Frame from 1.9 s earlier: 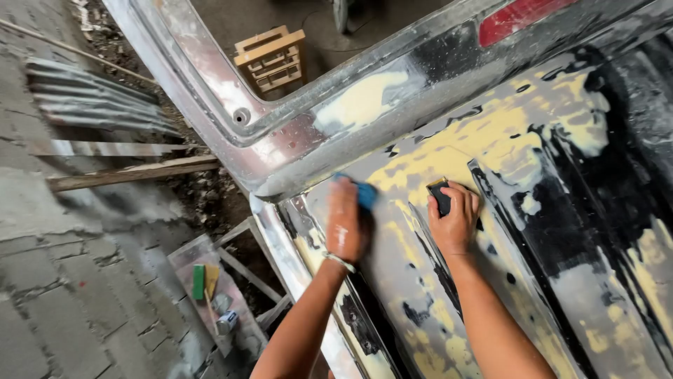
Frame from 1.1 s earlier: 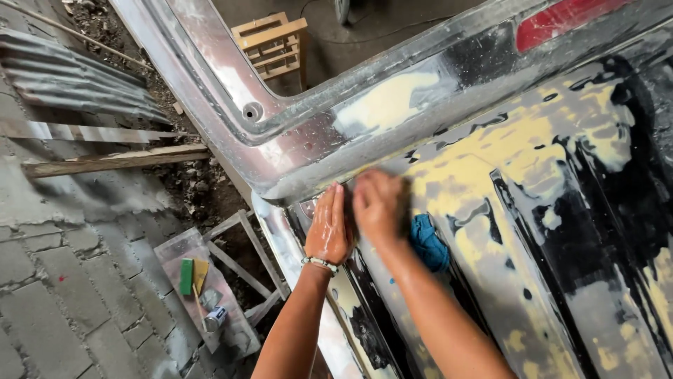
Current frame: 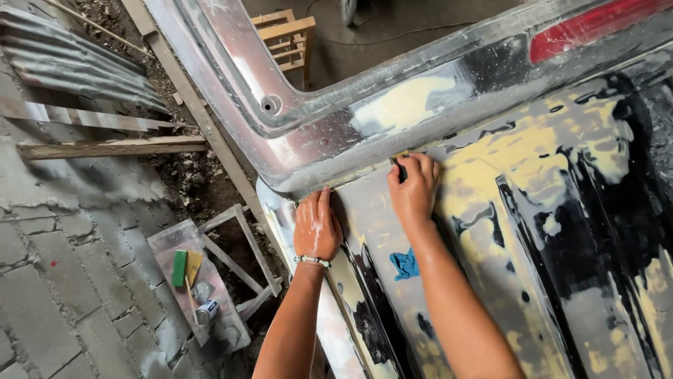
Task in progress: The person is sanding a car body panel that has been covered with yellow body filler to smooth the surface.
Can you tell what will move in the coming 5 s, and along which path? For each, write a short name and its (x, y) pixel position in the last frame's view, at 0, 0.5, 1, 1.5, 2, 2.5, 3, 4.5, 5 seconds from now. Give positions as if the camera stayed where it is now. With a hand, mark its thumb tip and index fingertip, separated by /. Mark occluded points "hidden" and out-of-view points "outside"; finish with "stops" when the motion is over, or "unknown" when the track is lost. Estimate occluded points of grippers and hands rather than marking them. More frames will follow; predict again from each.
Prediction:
black and yellow sanding block: (401, 169) (347, 183) (407, 161) (370, 172) (330, 198) (325, 202) (332, 198) (383, 169) (374, 169)
left hand: (329, 211)/(325, 186) (328, 213)/(323, 185) (325, 211)/(321, 181) (329, 210)/(324, 185) (319, 210)/(312, 183) (316, 207)/(309, 185) (315, 204)/(307, 183) (320, 211)/(317, 184) (328, 216)/(332, 189)
right hand: (385, 170)/(387, 166) (350, 189)/(351, 178) (402, 163)/(405, 157) (358, 185)/(360, 177) (339, 194)/(339, 191) (336, 212)/(330, 204) (340, 221)/(337, 216) (362, 175)/(363, 170) (368, 173)/(371, 166)

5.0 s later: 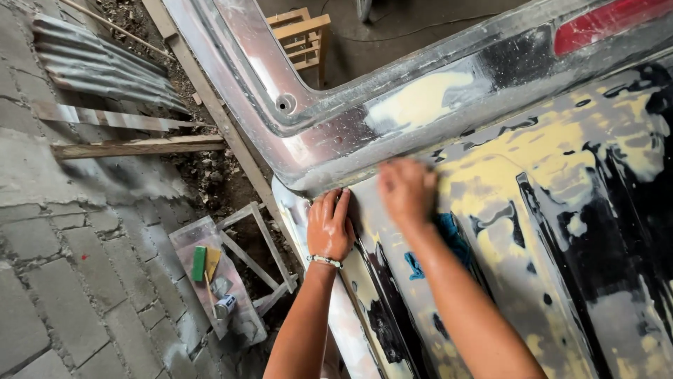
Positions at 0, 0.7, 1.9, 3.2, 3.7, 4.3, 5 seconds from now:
black and yellow sanding block: (389, 172) (446, 159) (400, 166) (388, 197) (385, 205) (384, 204) (357, 221)
left hand: (343, 218)/(347, 191) (353, 216)/(347, 188) (346, 211)/(340, 186) (356, 212)/(352, 189) (365, 222)/(370, 203) (354, 215)/(357, 193) (344, 216)/(345, 194)
right hand: (383, 176)/(386, 168) (427, 164)/(429, 157) (391, 171)/(391, 163) (386, 210)/(385, 195) (390, 217)/(389, 201) (379, 221)/(384, 204) (361, 237)/(356, 226)

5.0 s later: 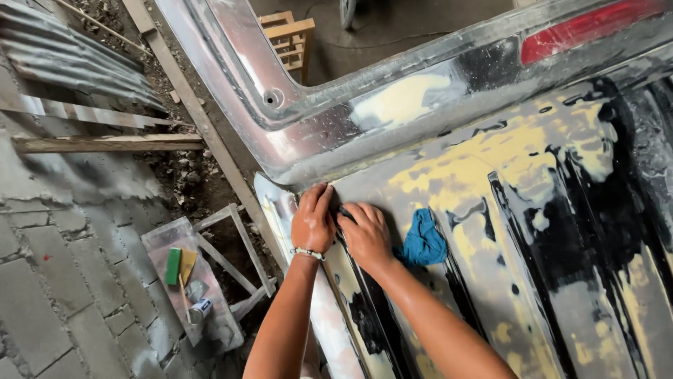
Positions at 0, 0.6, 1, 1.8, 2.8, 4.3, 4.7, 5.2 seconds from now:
black and yellow sanding block: (343, 216) (341, 215) (341, 220) (350, 235) (338, 202) (343, 175) (349, 172) (344, 184)
left hand: (330, 212)/(331, 189) (320, 213)/(315, 180) (319, 211)/(312, 178) (319, 214)/(300, 179) (349, 256)/(337, 229) (345, 250)/(333, 222) (390, 240)/(390, 231) (334, 202)/(327, 184)
right hand: (346, 232)/(342, 222) (348, 235)/(341, 225) (347, 235)/(341, 225) (347, 242)/(342, 232) (332, 207)/(325, 200) (332, 186)/(333, 183) (333, 190)/(333, 188) (342, 197)/(336, 186)

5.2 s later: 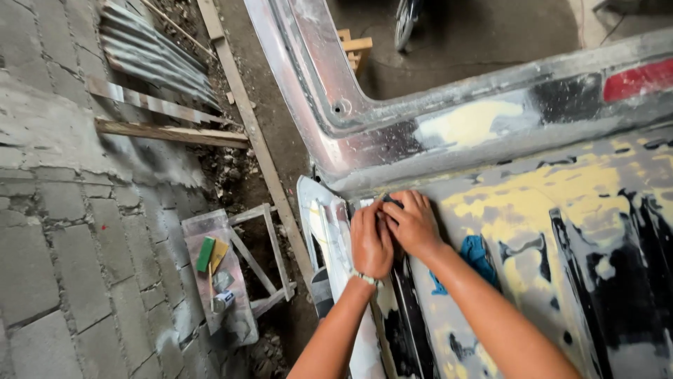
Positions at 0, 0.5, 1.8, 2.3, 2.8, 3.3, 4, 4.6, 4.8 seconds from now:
black and yellow sanding block: (391, 203) (399, 214) (419, 208) (386, 202) (412, 199) (489, 190) (528, 176) (542, 177) (535, 176)
left hand: (381, 220)/(378, 201) (394, 227)/(392, 205) (380, 235)/(381, 217) (359, 232)/(355, 212) (361, 237)/(357, 215) (402, 247)/(396, 213) (414, 246)/(403, 209) (463, 220)/(477, 192) (459, 220)/(473, 193)
right hand: (387, 216)/(384, 204) (413, 220)/(409, 211) (415, 217)/(418, 203) (373, 221)/(368, 209) (401, 210)/(399, 200) (464, 198)/(466, 185) (520, 182)/(526, 171) (532, 186)/(536, 174) (526, 180)/(532, 169)

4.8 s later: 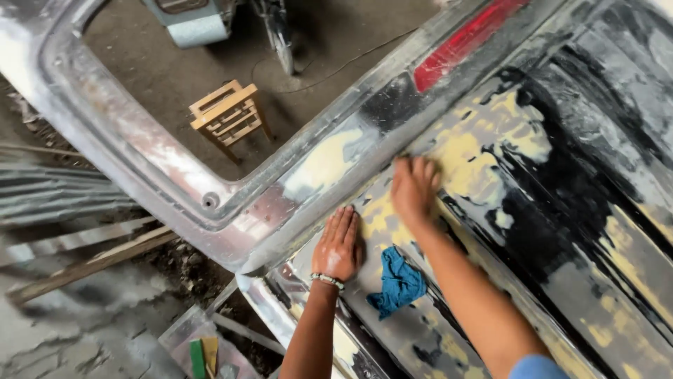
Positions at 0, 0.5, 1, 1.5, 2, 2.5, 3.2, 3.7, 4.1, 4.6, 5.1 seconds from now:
black and yellow sanding block: (404, 165) (382, 174) (380, 174) (382, 170) (383, 182) (380, 185) (356, 210) (397, 179) (399, 175) (396, 179) (359, 206)
left hand: (356, 239)/(354, 210) (356, 231)/(352, 205) (356, 229)/(351, 203) (361, 225)/(356, 198) (356, 242)/(354, 213) (344, 266)/(344, 236) (341, 268)/(329, 238) (341, 273)/(330, 242) stops
right hand: (399, 172)/(398, 161) (384, 191)/(380, 182) (386, 189)/(381, 180) (386, 182)/(381, 169) (379, 193)/(378, 184) (375, 196)/(376, 185) (360, 221)/(354, 208) (393, 187)/(391, 179) (393, 183)/(393, 175) (390, 185)/(390, 176) (368, 209)/(366, 201)

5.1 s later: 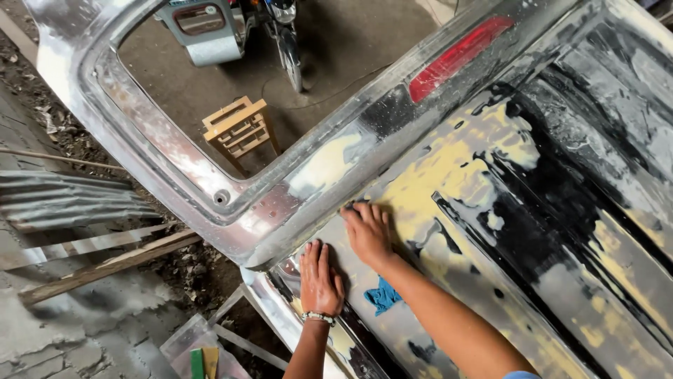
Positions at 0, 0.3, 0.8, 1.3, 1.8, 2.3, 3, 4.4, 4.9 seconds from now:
black and yellow sanding block: (350, 210) (406, 170) (402, 182) (394, 193) (344, 253) (356, 276) (426, 354) outside (408, 341)
left hand: (334, 275)/(325, 244) (334, 273)/(325, 244) (337, 272)/(327, 242) (337, 265)/(327, 247) (341, 267)/(335, 249) (349, 288)/(347, 270) (420, 367)/(418, 348) outside/(420, 368) (393, 361)/(402, 342)
right hand: (359, 212)/(357, 204) (398, 175)/(401, 167) (394, 187)/(398, 175) (387, 199)/(391, 186) (345, 267)/(341, 256) (358, 291)/(353, 282) outside/(424, 368) unknown

